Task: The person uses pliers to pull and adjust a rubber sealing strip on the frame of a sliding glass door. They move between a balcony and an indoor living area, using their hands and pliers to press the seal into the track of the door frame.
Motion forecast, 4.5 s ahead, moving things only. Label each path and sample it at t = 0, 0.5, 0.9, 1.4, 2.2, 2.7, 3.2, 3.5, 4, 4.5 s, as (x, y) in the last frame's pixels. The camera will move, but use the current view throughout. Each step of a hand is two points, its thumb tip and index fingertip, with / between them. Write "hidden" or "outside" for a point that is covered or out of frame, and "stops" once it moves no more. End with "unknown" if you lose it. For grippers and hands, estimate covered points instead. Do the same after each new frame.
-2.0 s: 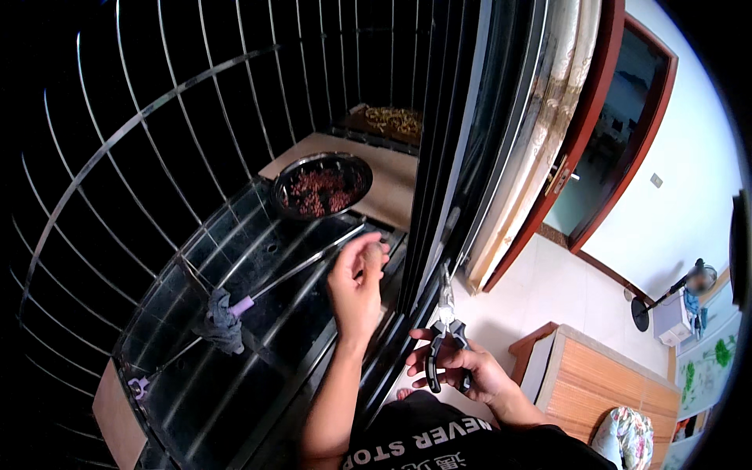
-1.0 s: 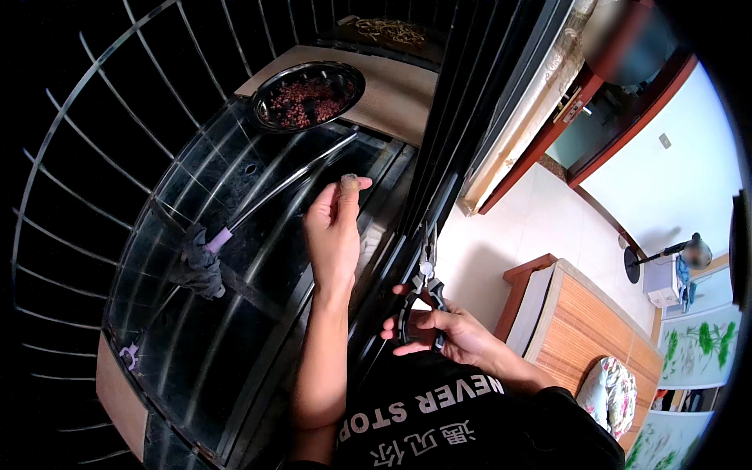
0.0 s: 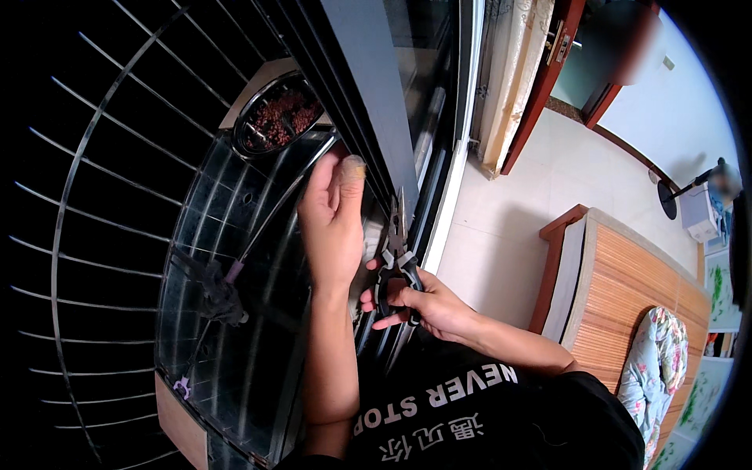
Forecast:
black-handled needle-nose pliers: (397, 256) (390, 246) (390, 254) (395, 254) (408, 262) (435, 292) (417, 266) (408, 261) (412, 254) (417, 255)
left hand: (351, 162)/(358, 147) (368, 158)/(374, 163) (368, 162)/(374, 168) (397, 165)/(365, 160) (381, 160)/(368, 152) (346, 182)/(351, 173) (360, 176)/(359, 159) (380, 170)/(382, 158) (377, 171)/(377, 173) (377, 169)/(375, 169)
right hand: (392, 298)/(371, 266) (379, 268)/(364, 255) (379, 271)/(363, 265) (381, 263)/(367, 276) (402, 292)/(376, 288) (428, 321)/(409, 298) (408, 293)/(391, 274) (402, 280)/(383, 265) (407, 267)/(389, 276) (416, 265)/(398, 282)

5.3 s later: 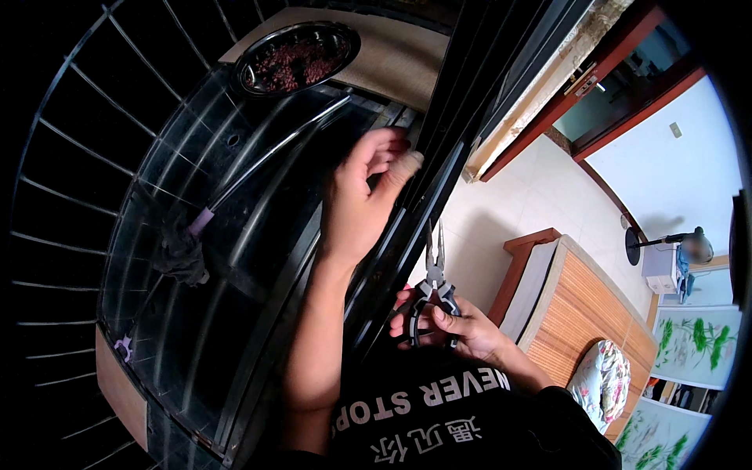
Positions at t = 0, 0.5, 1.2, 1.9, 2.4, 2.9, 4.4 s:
black-handled needle-nose pliers: (435, 283) (433, 280) (435, 274) (508, 189) (500, 130) (481, 218) (392, 374)
gray-framed sliding glass panel: (493, 76) (493, 76) (493, 76) outside outside outside (135, 243)
left hand: (414, 158)/(404, 140) (427, 176)/(408, 148) (390, 151)/(378, 134) outside outside outside (310, 408)/(258, 433)
right hand: (435, 308)/(403, 296) (434, 301)/(402, 291) (431, 297)/(402, 285) (467, 199)/(468, 157) (481, 131)/(478, 97) (460, 227)/(443, 204) (379, 399)/(359, 381)

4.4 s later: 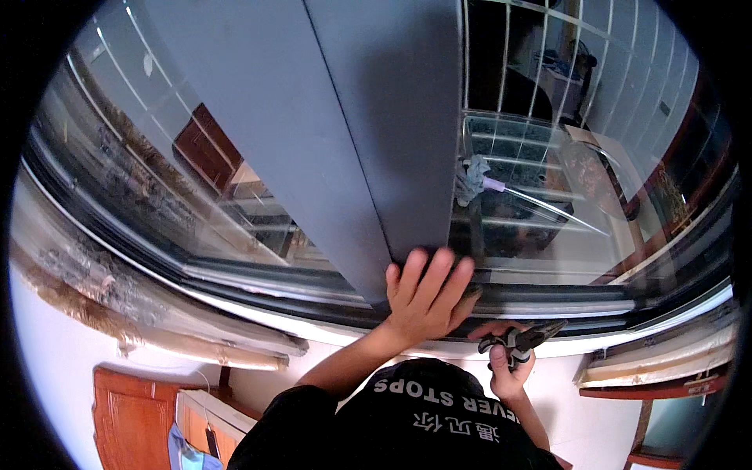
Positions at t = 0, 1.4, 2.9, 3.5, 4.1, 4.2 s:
black-handled needle-nose pliers: (517, 343) (627, 337) (629, 299) (595, 308) (582, 326) (582, 326)
gray-framed sliding glass panel: (564, 164) (642, 178) (662, 184) (676, 182) (709, 184) (711, 187)
gray-framed sliding glass panel: (176, 176) (233, 174) (136, 171) (207, 164) (294, 158) (296, 155)
left hand: (474, 300)/(460, 264) (522, 336)/(536, 327) (331, 271)/(260, 235) (380, 268)/(317, 236) (482, 288)/(448, 232) (485, 291)/(450, 233)
right hand: (494, 346)/(495, 329) (604, 336)/(620, 314) (605, 286)/(627, 284) (566, 296)/(587, 278) (543, 311)/(566, 297) (542, 312)/(566, 298)

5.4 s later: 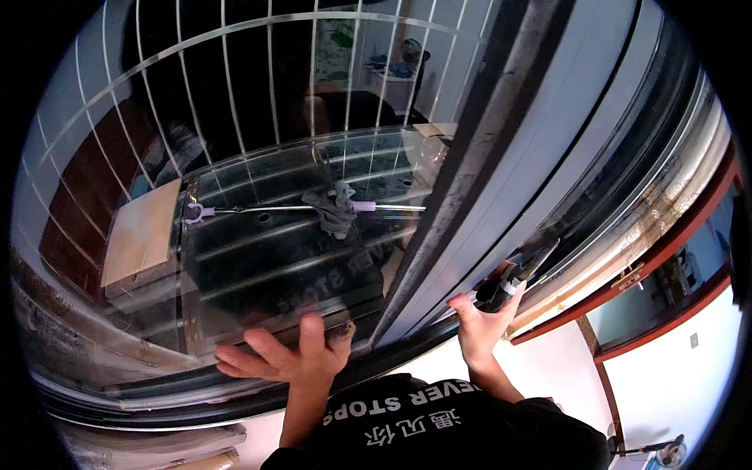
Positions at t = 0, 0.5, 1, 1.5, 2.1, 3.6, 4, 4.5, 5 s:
black-handled needle-nose pliers: (515, 277) (516, 275) (507, 283) (505, 284) (499, 283) (481, 328) (438, 375) (432, 376) (492, 312)
gray-framed sliding glass panel: (617, 164) (608, 181) (604, 181) (604, 181) (598, 174) (571, 241) (564, 276) (564, 276) (569, 299)
gray-framed sliding glass panel: (223, 200) (79, 243) (94, 238) (207, 202) (204, 195) (219, 201) (189, 208) (189, 208) (209, 170)
left hand: (347, 317)/(309, 308) (237, 364)/(162, 346) (295, 351)/(202, 335) (375, 303)/(337, 294) (386, 296)/(367, 278) (356, 330)/(379, 311) (342, 357)/(360, 337) (347, 351)/(361, 335) (344, 333)/(374, 315)
right hand: (448, 299)/(501, 265) (451, 295)/(500, 266) (459, 288)/(494, 270) (463, 286)/(483, 279) (459, 286)/(485, 269) (467, 313)/(471, 310) (432, 365)/(428, 361) (424, 372)/(424, 361) (461, 302)/(476, 306)

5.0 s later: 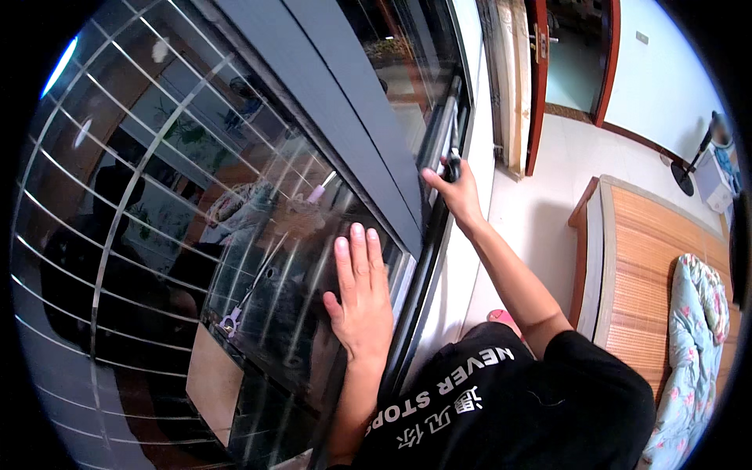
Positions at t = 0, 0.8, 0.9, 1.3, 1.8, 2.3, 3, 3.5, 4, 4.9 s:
black-handled needle-nose pliers: (454, 155) (441, 141) (440, 141) (439, 146) (436, 149) (437, 152) (438, 145) (440, 136) (471, 208) (431, 265)
gray-framed sliding glass panel: (405, 70) (399, 70) (399, 63) (384, 37) outside outside (387, 65) (400, 85) (438, 68) (438, 68)
gray-framed sliding glass panel: (188, 258) (187, 251) (181, 250) (126, 226) (56, 208) (30, 202) (143, 283) (145, 346) (167, 386) (184, 377)
left hand: (374, 270)/(370, 233) (364, 297)/(364, 262) (361, 299)/(362, 263) (370, 288)/(363, 255) (377, 277)/(367, 243) (385, 291)/(372, 258) (368, 302)/(353, 275) (348, 335)/(336, 316) (355, 372)/(342, 356) (347, 379)/(339, 369)
right hand: (426, 172)/(442, 165) (414, 152)/(432, 150) (413, 154)/(431, 152) (413, 154)/(429, 152) (411, 160)/(428, 154) (413, 160)/(434, 152) (409, 152)/(433, 146) (412, 144)/(428, 146) (463, 216)/(454, 207) (432, 278)/(407, 279)

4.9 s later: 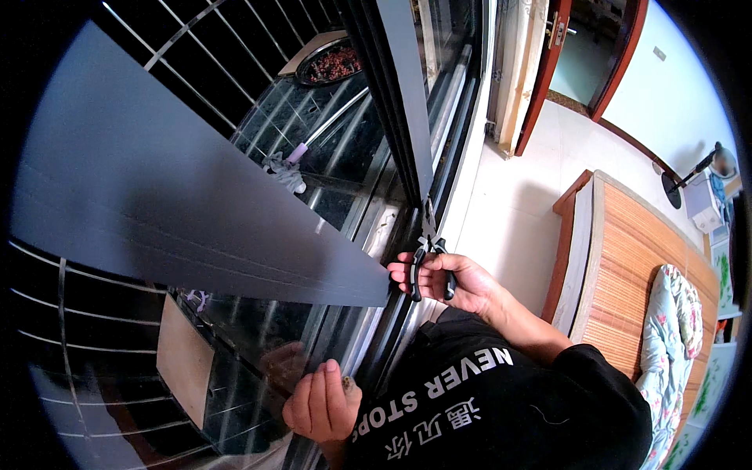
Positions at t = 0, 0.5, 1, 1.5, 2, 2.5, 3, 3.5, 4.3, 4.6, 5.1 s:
black-handled needle-nose pliers: (430, 244) (421, 244) (425, 228) (434, 187) (436, 153) (443, 139) (433, 139) (439, 143) (462, 140) (463, 143) (458, 145)
gray-framed sliding glass panel: (147, 370) (147, 370) (162, 390) (176, 390) (181, 361) (257, 256) (257, 256) hidden hidden hidden hidden
left hand: (336, 375)/(327, 364) (334, 405)/(303, 390) (349, 387)/(331, 365) (349, 358)/(350, 340) (401, 307)/(401, 291) (410, 162)/(395, 140) (458, 14)/(441, 15) (461, 21)/(457, 26) (459, 29)/(448, 25) (460, 24)/(457, 28) (459, 28)/(448, 22)
right hand: (431, 259)/(401, 257) (415, 258)/(398, 251) (423, 236)/(402, 231) (429, 197)/(415, 186) (429, 154)/(423, 153) (438, 134)/(429, 137) (423, 132)/(416, 138) (430, 140)/(422, 144) (457, 136)/(453, 146) (463, 146)/(444, 151) (456, 146)/(435, 153)

